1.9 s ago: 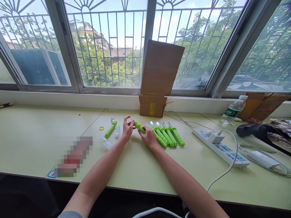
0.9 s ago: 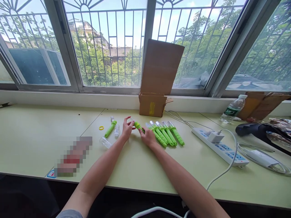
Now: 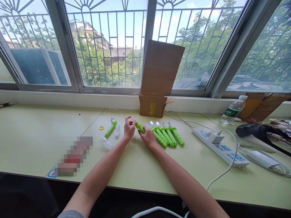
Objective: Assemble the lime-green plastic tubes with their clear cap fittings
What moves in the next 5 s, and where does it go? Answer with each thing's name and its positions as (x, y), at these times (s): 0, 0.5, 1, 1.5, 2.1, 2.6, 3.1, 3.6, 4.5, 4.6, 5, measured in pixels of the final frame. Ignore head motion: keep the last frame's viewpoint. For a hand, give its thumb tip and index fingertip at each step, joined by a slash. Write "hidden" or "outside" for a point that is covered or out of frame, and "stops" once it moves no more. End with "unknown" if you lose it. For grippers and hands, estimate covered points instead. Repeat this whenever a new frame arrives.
clear plastic cap: (117, 131) (117, 133) (124, 131) (126, 126) (128, 120) (121, 121) (123, 120) (129, 122) (125, 122) stops
left hand: (135, 120)/(132, 118) (129, 127)/(128, 124) (134, 132)/(137, 126) (132, 131)/(134, 125) (132, 119)/(126, 119) (123, 116)/(120, 118) (125, 116)/(122, 117) (134, 120)/(130, 119) (128, 118)/(125, 118) stops

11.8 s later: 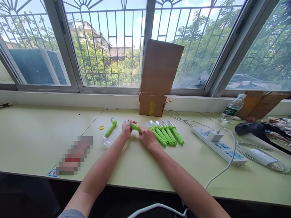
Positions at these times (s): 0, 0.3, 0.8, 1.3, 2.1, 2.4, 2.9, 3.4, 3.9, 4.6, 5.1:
left hand: (133, 119)/(129, 120) (134, 122)/(129, 120) (135, 121)/(131, 119) (135, 120)/(131, 120) (134, 120)/(131, 118) (134, 120)/(132, 118) (136, 120)/(132, 118) (135, 121)/(132, 119) (134, 121)/(132, 119) (134, 121)/(131, 120) (138, 125)/(132, 121)
right hand: (140, 132)/(138, 128) (137, 134)/(139, 133) (133, 135)/(141, 136) unknown

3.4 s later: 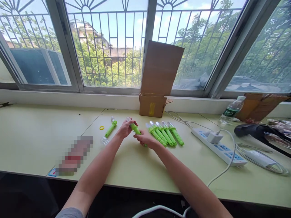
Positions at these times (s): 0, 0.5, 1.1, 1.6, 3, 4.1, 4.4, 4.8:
lime-green plastic tube: (136, 130) (136, 130) (136, 130) (138, 131) (143, 130) (145, 129) (152, 137) (152, 137)
clear plastic cap: (129, 121) (129, 120) (129, 123) (134, 125) (140, 125) stops
left hand: (135, 121)/(132, 119) (135, 121)/(133, 119) (134, 121)/(131, 121) (138, 125)/(132, 121) (140, 130)/(137, 124) (137, 129)/(135, 124) (132, 128)/(129, 123) (126, 128)/(123, 122)
right hand: (134, 137)/(137, 136) (132, 137)/(138, 137) (135, 135)/(137, 135) (140, 135)/(141, 133) (145, 133)/(145, 131) (142, 132)/(141, 130) (135, 136)/(134, 130) (133, 139)/(133, 134)

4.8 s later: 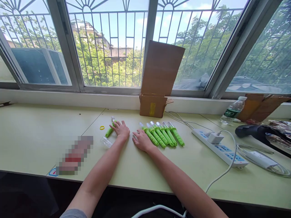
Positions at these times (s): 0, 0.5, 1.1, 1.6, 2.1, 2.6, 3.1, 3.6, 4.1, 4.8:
lime-green plastic tube: (110, 131) (113, 132) (115, 133) (134, 121) (137, 127) stops
small yellow ring: (102, 128) (102, 128) (102, 128) (102, 128) (102, 128) (102, 128) (102, 128) hidden hidden (126, 122)
left hand: (126, 128)/(123, 122) (127, 128)/(124, 122) (126, 128)/(127, 124) (136, 122)/(136, 118) (133, 120)/(132, 118) (121, 125)/(119, 122) (119, 126)/(113, 123) (118, 126)/(116, 123) (127, 123)/(130, 119) (126, 122)/(125, 120)
right hand: (133, 139)/(133, 134) (133, 139)/(133, 135) (133, 139)/(133, 136) (134, 139)/(134, 135) (139, 134)/(137, 129) (140, 133)/(139, 131) stops

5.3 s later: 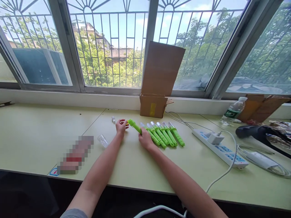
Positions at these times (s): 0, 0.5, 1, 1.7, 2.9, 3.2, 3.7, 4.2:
lime-green plastic tube: (136, 127) (136, 129) (138, 128) (137, 127) (140, 140) stops
small yellow ring: (127, 122) (127, 123) (129, 122) (130, 122) (138, 125) stops
left hand: (127, 121)/(125, 121) (128, 121)/(126, 120) (130, 121)/(127, 120) (131, 122)/(131, 121) (137, 126)/(138, 125) (139, 127)/(139, 126) (139, 127)/(138, 123) (140, 128)/(138, 122)
right hand: (141, 135)/(138, 132) (142, 135)/(138, 131) (143, 135)/(141, 129) (142, 135)/(140, 128) (134, 133)/(138, 125) stops

